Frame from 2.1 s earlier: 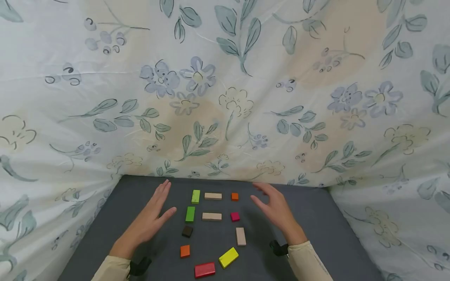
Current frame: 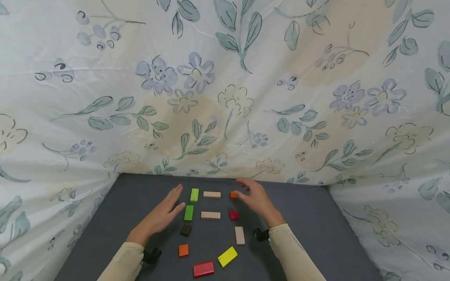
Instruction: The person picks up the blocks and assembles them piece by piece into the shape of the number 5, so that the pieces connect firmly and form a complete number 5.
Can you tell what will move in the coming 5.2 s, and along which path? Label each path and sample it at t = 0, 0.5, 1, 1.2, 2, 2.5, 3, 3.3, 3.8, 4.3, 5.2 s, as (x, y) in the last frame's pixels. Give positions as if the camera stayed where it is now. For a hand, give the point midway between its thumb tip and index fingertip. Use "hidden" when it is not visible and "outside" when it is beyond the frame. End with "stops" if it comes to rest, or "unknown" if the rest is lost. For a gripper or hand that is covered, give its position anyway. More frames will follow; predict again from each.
right hand: (236, 187) (231, 191) (228, 193) (227, 194) (222, 195) (221, 196) (218, 197) (217, 196) stops

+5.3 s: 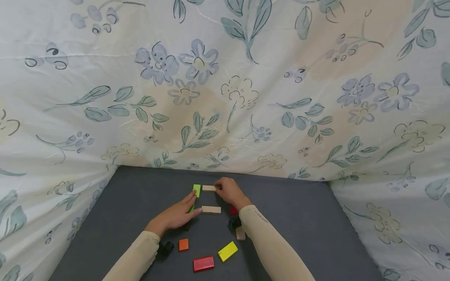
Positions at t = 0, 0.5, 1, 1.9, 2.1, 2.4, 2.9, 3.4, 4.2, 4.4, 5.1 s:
right hand: (215, 189) (214, 188) (214, 188) (215, 189) (214, 189) (214, 189) (213, 191) (213, 191) (222, 184) (225, 182) (239, 187)

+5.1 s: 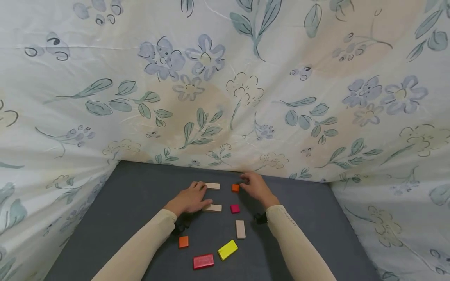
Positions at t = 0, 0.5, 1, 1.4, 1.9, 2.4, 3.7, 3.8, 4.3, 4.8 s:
small orange cube: (236, 188) (236, 188) (236, 188) (235, 189) (234, 188) (232, 186) (225, 186) stops
right hand: (241, 182) (241, 188) (239, 188) (238, 190) (237, 190) (235, 188) (228, 187) (227, 187) (226, 188) (225, 190)

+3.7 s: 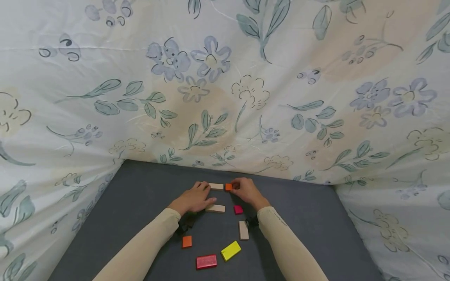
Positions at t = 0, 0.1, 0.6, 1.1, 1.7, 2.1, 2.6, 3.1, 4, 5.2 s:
right hand: (232, 189) (231, 189) (230, 189) (229, 192) (229, 191) (229, 191) (229, 192) (229, 192) (230, 189) (227, 204)

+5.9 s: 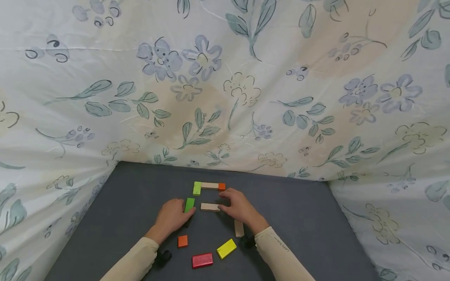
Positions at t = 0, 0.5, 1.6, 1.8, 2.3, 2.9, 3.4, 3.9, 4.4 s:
left hand: (189, 213) (191, 213) (192, 211) (193, 210) (195, 209) stops

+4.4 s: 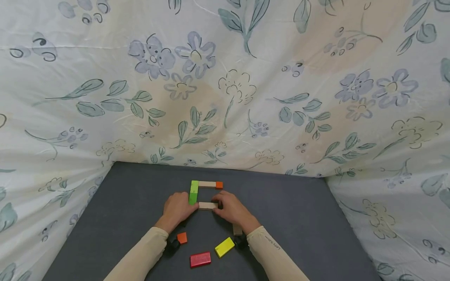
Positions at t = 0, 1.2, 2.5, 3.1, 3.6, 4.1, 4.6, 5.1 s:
left hand: (194, 207) (190, 211) (192, 213) (194, 212) (194, 212) (197, 216) (203, 220) (204, 220)

